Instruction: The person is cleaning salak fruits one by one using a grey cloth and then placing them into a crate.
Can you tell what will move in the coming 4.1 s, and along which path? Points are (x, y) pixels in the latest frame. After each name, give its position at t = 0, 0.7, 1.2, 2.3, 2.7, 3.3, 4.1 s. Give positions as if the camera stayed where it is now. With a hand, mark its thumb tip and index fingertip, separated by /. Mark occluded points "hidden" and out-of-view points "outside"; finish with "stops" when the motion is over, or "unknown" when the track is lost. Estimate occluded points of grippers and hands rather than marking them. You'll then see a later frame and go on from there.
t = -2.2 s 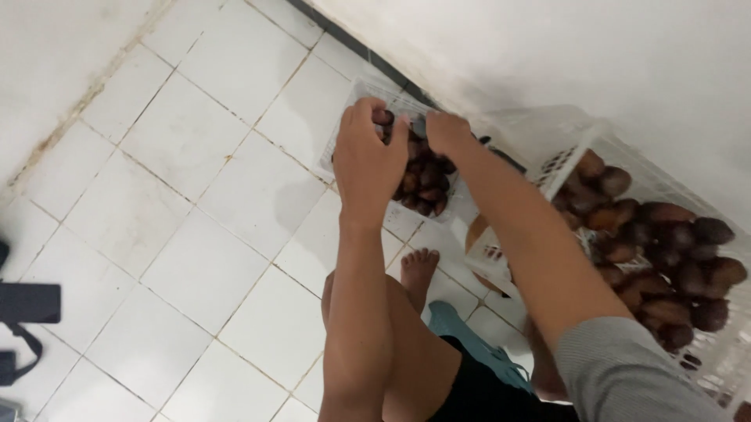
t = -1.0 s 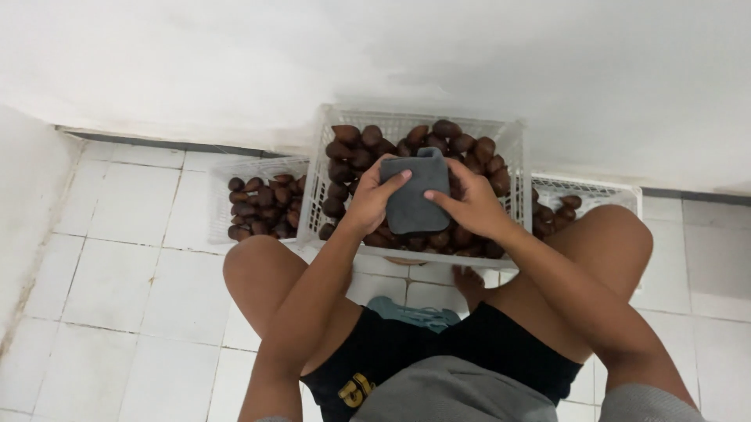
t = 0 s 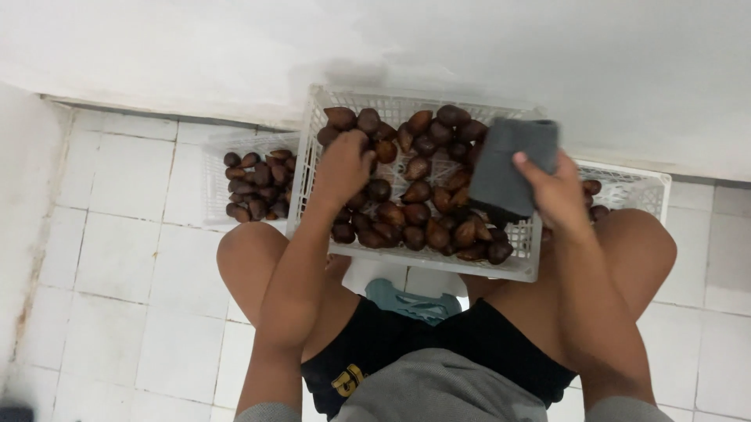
grey cloth: (512, 168) (547, 158) (550, 158) (455, 215) (455, 214) (460, 212) (459, 197)
brown salak fruit: (327, 136) (321, 135) hidden (450, 182) (450, 183) (462, 180) (447, 184)
left hand: (371, 154)/(364, 141) (339, 145)/(336, 133) (333, 124)/(332, 132) (449, 191)/(454, 164) (447, 188)/(449, 165) (440, 181)/(442, 173) (447, 185)/(444, 173)
right hand: (511, 155)/(523, 146) (556, 146)/(560, 139) (561, 147)/(563, 138) (496, 168)/(473, 150) (490, 166)/(471, 150) (495, 165)/(481, 149) (483, 177)/(491, 150)

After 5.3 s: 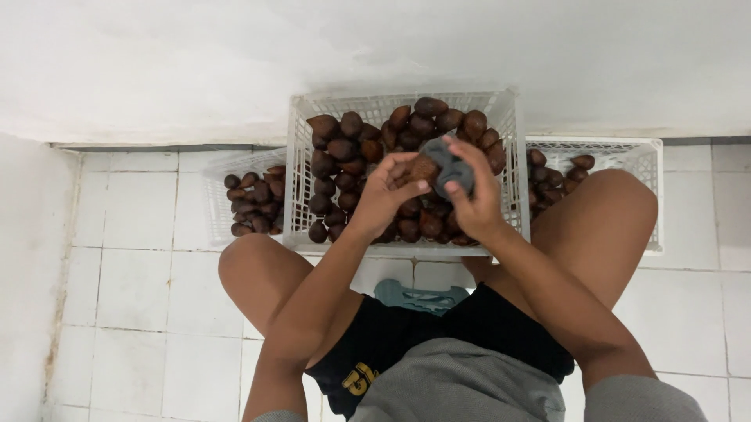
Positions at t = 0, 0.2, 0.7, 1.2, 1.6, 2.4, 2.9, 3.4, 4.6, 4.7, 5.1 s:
grey cloth: (449, 168) (442, 170) (454, 164) (459, 169) (454, 181) (455, 171) (456, 176) (456, 174) (466, 170) stops
brown salak fruit: (422, 170) (416, 173) (424, 173) (432, 182) (434, 189) (428, 176) (429, 178) (430, 181) (438, 185) (432, 180) (440, 188)
left hand: (428, 181)/(420, 156) (430, 186)/(420, 160) (420, 173)/(422, 156) (426, 176)/(437, 167) (427, 185)/(439, 175) (423, 176)/(428, 161) (427, 176)/(433, 164) (430, 183)/(433, 165) (433, 183)/(440, 172) (427, 177)/(434, 168) (435, 185)/(445, 174)
right hand: (447, 182)/(449, 145) (428, 178)/(434, 148) (441, 173)/(450, 142) (461, 159)/(457, 139) (448, 163)/(443, 146) (447, 176)/(451, 139) (455, 167)/(450, 138) (453, 166)/(451, 136) (463, 162)/(460, 128) (455, 173)/(456, 135) (456, 167)/(456, 135)

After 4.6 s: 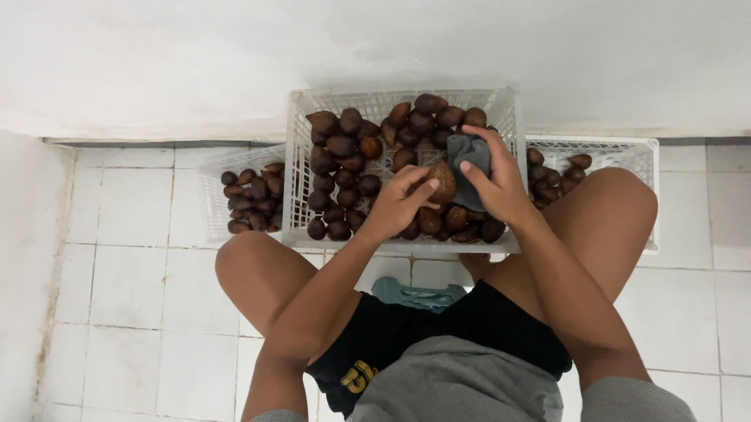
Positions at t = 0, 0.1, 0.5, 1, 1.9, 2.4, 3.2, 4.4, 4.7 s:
grey cloth: (468, 168) (464, 168) (468, 169) (467, 167) (441, 175) (451, 194) (466, 171) (446, 173) (450, 168)
brown salak fruit: (440, 183) (434, 177) (442, 186) (422, 173) (416, 172) (436, 183) (438, 182) (424, 177) (424, 169)
left hand: (435, 180)/(442, 169) (429, 174)/(436, 165) (437, 183)/(447, 172) (431, 182)/(427, 159) (432, 179)/(418, 160) (439, 193)/(441, 176) (434, 191)/(437, 181) (435, 182)/(416, 172) (430, 176)/(412, 168)
right hand: (465, 159)/(463, 125) (457, 170)/(459, 132) (458, 164)/(458, 133) (469, 152)/(476, 127) (466, 185)/(441, 150) (467, 146)/(441, 156) (514, 136)/(466, 132) (439, 188)/(460, 143) (477, 157)/(467, 140)

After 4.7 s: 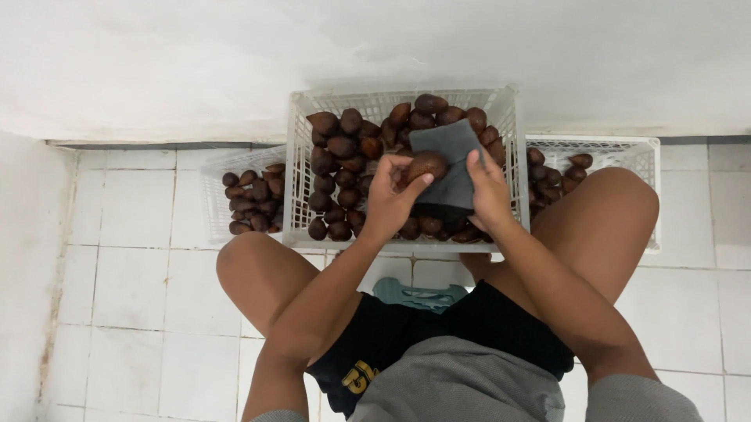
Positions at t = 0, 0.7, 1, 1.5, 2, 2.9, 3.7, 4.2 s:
grey cloth: (452, 166) (456, 171) (439, 173) (454, 164) (454, 185) (451, 165) (459, 183) (422, 163)
brown salak fruit: (426, 168) (437, 171) (413, 173) (424, 162) (435, 173) (423, 162) (438, 171) (400, 163)
left hand: (431, 174)/(414, 166) (438, 182)/(433, 166) (428, 179)/(416, 168) (428, 173)/(412, 159) (438, 185)/(433, 171) (427, 176)/(413, 160) (437, 191)/(433, 177) (402, 158)/(403, 137)
right hand: (479, 155)/(469, 138) (484, 145)/(460, 145) (438, 183)/(443, 139) (476, 154)/(476, 129) (474, 151)/(456, 155) (462, 161)/(470, 133) (474, 150)/(461, 140) (430, 179)/(426, 140)

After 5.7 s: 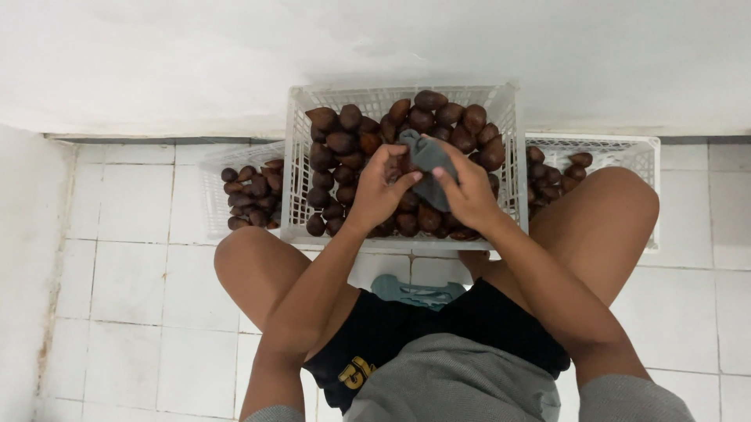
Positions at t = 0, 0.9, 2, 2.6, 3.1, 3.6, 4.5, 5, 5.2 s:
grey cloth: (429, 166) (462, 156) (450, 164) (434, 167) (443, 157) (446, 158) (421, 160) (454, 155) (426, 157)
left hand: (421, 172)/(412, 151) (405, 165)/(409, 138) (409, 160)/(403, 139) (422, 180)/(411, 147) (415, 162)/(411, 138) (405, 162)/(406, 136) (417, 165)/(415, 140) (416, 161)/(409, 135) (425, 168)/(418, 146)
right hand: (435, 170)/(429, 142) (501, 140)/(494, 122) (486, 146)/(477, 130) (442, 171)/(434, 144) (451, 178)/(454, 132) (475, 142)/(469, 129) (425, 186)/(426, 142) (477, 151)/(475, 126) (433, 180)/(434, 136)

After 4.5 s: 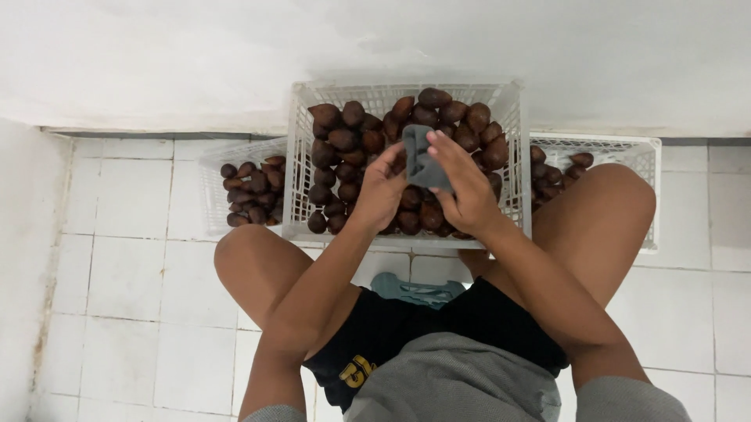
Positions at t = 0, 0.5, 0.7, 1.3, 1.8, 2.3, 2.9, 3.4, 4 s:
grey cloth: (424, 159) (456, 155) (429, 157) (422, 160) (436, 163) (456, 150) (446, 156) (440, 160) (436, 164)
brown salak fruit: (400, 162) (410, 152) (404, 164) (405, 162) (405, 161) (411, 157) (414, 161) (412, 164) (413, 170)
left hand: (419, 164)/(417, 140) (419, 160)/(411, 134) (427, 168)/(420, 146) (414, 167)/(418, 152) (409, 162)/(405, 154) (417, 162)/(406, 145) (421, 168)/(406, 151) (418, 168)/(411, 149) (422, 173)/(412, 157)
right hand: (428, 185)/(429, 141) (479, 152)/(478, 126) (436, 180)/(437, 136) (426, 184)/(426, 144) (445, 178)/(449, 138) (470, 162)/(474, 123) (461, 163)/(457, 135) (449, 159)/(452, 137) (453, 169)/(447, 142)

